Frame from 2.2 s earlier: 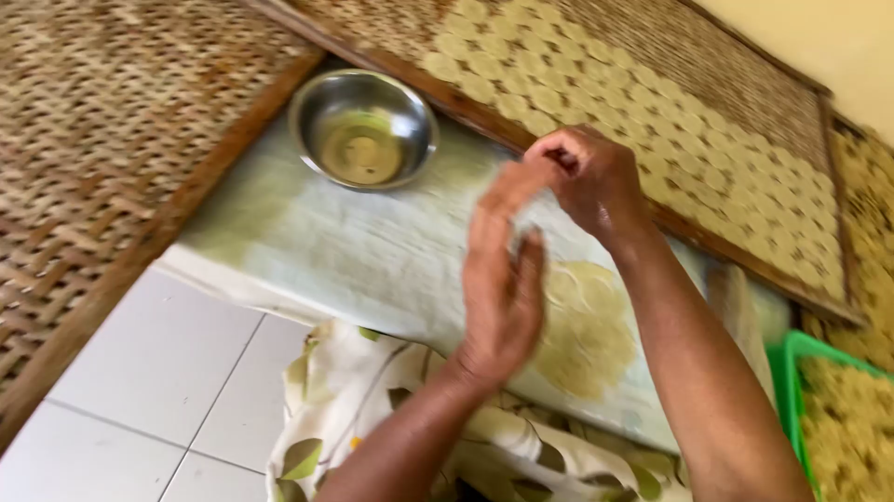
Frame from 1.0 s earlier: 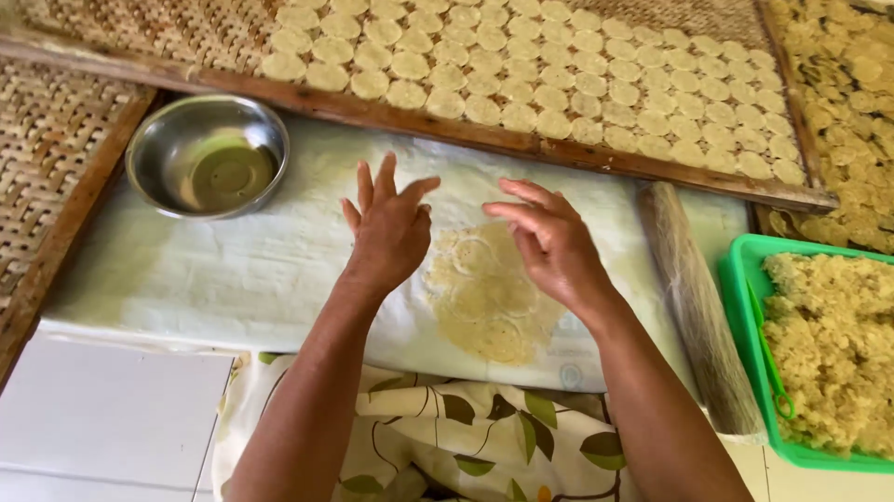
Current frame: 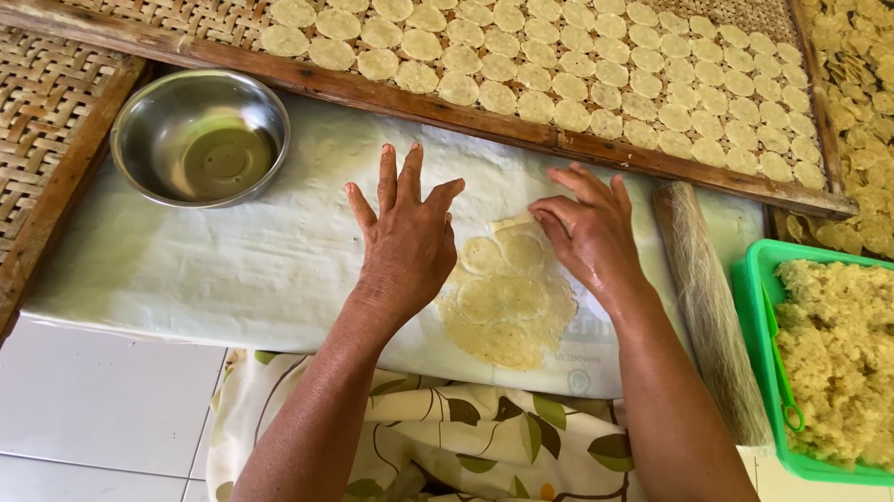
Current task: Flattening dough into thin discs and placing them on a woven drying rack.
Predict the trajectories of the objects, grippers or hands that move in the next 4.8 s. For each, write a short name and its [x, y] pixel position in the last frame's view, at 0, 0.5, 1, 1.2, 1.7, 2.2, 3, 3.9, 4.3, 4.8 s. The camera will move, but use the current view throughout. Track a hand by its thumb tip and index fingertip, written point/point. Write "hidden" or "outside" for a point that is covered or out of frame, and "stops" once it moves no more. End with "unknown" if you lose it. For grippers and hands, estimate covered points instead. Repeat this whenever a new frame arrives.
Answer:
thin strip of dough trimming: [514, 223] [494, 229] [504, 230] [514, 226] [493, 230] [499, 220] [573, 231] [590, 232] stops
left hand: [439, 227]/[456, 187] [442, 233]/[457, 191] [444, 231]/[459, 191] [446, 233]/[459, 193] [444, 233]/[459, 196] [440, 236]/[461, 196] [416, 240]/[446, 200] [463, 296]/[454, 284] [448, 309]/[434, 306] [439, 297]/[423, 293]
right hand: [539, 220]/[536, 211] [528, 236]/[489, 218] [507, 226]/[505, 217] [527, 211]/[526, 204] [488, 229]/[488, 216] [504, 211]/[498, 206] [602, 235]/[594, 214] [609, 241]/[599, 223] [603, 240]/[593, 223] [600, 242]/[594, 226]

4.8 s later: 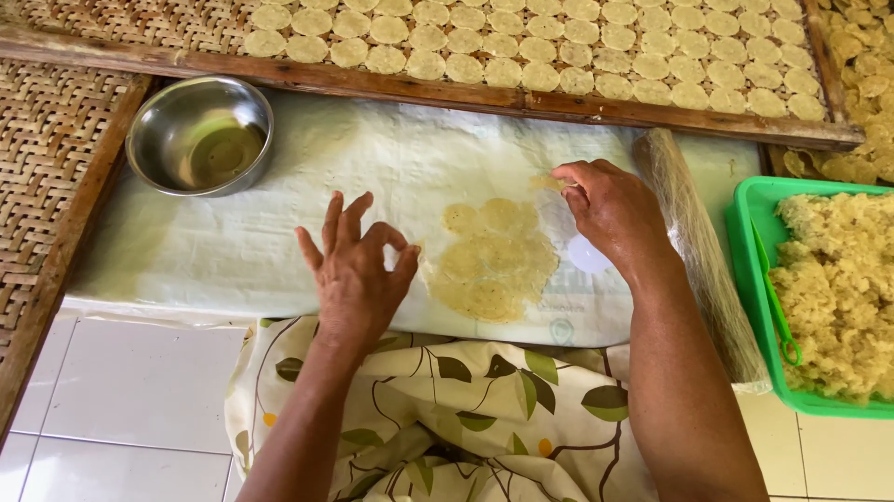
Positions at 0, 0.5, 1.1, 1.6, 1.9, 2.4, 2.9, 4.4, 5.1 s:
crumpled lump of dough trimmings: hidden hidden [449, 309] [439, 311] [462, 311] [512, 305] [554, 305] hidden [548, 292]
left hand: [415, 254]/[401, 253] [424, 292]/[422, 255] [440, 332]/[433, 311] [438, 323]/[426, 301] [462, 326]/[442, 298] [506, 328]/[477, 253] [434, 302]/[440, 289] [549, 431]/[565, 409] [541, 436]/[550, 416]
right hand: [565, 190]/[559, 176] [565, 194]/[557, 178] [563, 196]/[557, 179] [562, 201]/[556, 176] [506, 267]/[492, 247] [512, 323]/[498, 290] [551, 316]/[547, 293] [502, 259]/[457, 245] [557, 195]/[551, 182]

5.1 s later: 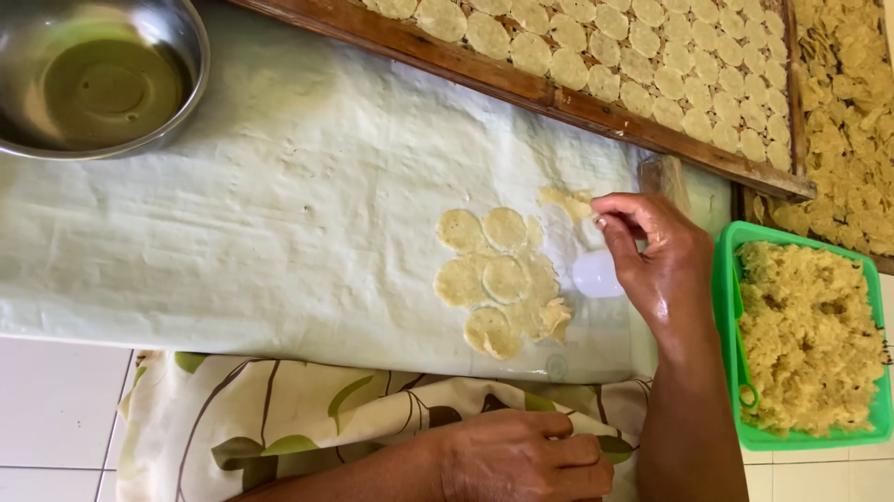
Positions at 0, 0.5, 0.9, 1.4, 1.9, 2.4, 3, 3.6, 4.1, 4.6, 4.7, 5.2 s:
white plastic cup cutter: [598, 273] [598, 273] [598, 273] [604, 274] [477, 233] [456, 227] [458, 229] [481, 150] [485, 138] stops
left hand: outside/[571, 482] [566, 499]/[569, 481] [570, 500]/[570, 487] [567, 498]/[568, 484] [575, 498]/[572, 488] outside/[600, 483] outside/[593, 488] [584, 500]/[583, 490] outside/[578, 492] [581, 498]/[572, 487] [578, 498]/[572, 488] [572, 497]/[564, 483]
right hand: [602, 217]/[602, 201] [630, 223]/[644, 210] [631, 238]/[629, 226] [592, 295]/[594, 241] [481, 263]/[450, 213] [466, 260]/[423, 210] [467, 262]/[434, 211] [500, 202]/[459, 136] [512, 272]/[461, 259] [511, 264]/[485, 258] [505, 268]/[491, 258] [495, 261]/[500, 252]

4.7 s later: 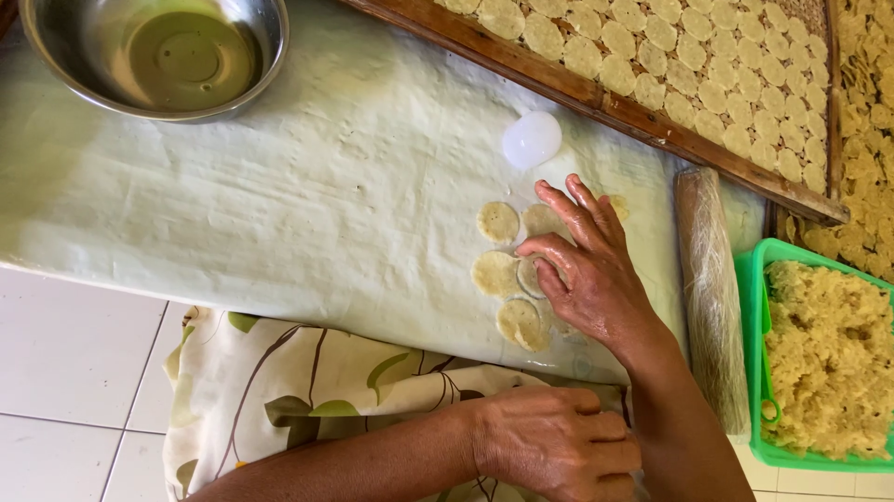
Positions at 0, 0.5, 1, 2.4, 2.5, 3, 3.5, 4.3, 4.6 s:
right hand: [539, 264]/[528, 253] [529, 257]/[536, 248] [562, 258]/[560, 246] [597, 230]/[589, 213] [587, 224]/[579, 204] [584, 257]/[578, 252] [600, 255]/[582, 234] [612, 267]/[601, 252] [586, 277]/[599, 268]

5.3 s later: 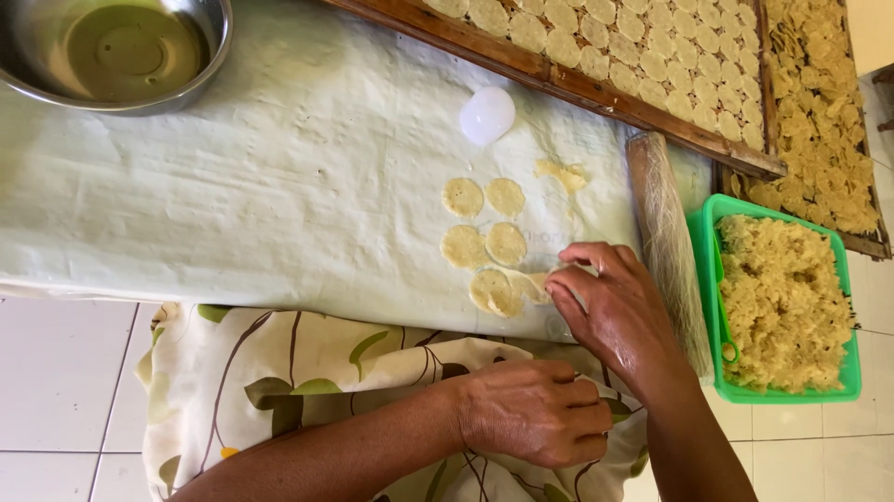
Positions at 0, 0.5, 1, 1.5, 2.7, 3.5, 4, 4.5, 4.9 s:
crumpled lump of dough trimmings: [542, 286] [556, 293] [553, 274] [559, 258] [559, 258] [559, 258] [554, 266] [540, 266] [540, 266]
left hand: [570, 443]/[566, 436] [570, 447]/[567, 437] [569, 456]/[568, 444] [589, 464]/[575, 451] [580, 466]/[577, 453] [592, 463]/[591, 447] [578, 463]/[571, 448] [583, 464]/[579, 447] [586, 461]/[586, 450]
right hand: [554, 291]/[556, 284] [584, 288]/[588, 276] [589, 283]/[565, 265] [498, 315]/[486, 285] [566, 289]/[565, 274] [538, 315]/[540, 298] [583, 257]/[579, 246] [602, 281]/[568, 246] [532, 277]/[491, 258]

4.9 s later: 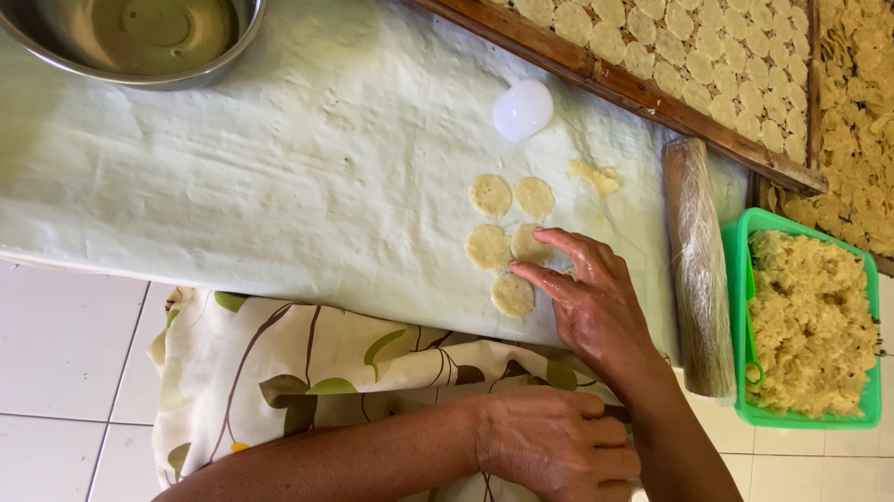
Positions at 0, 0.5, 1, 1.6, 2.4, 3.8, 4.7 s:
right hand: [554, 289]/[515, 268] [576, 293]/[542, 270] [554, 285]/[519, 267] [538, 288]/[510, 272] [541, 282]/[516, 263] [615, 265]/[614, 250] [550, 240]/[540, 224]

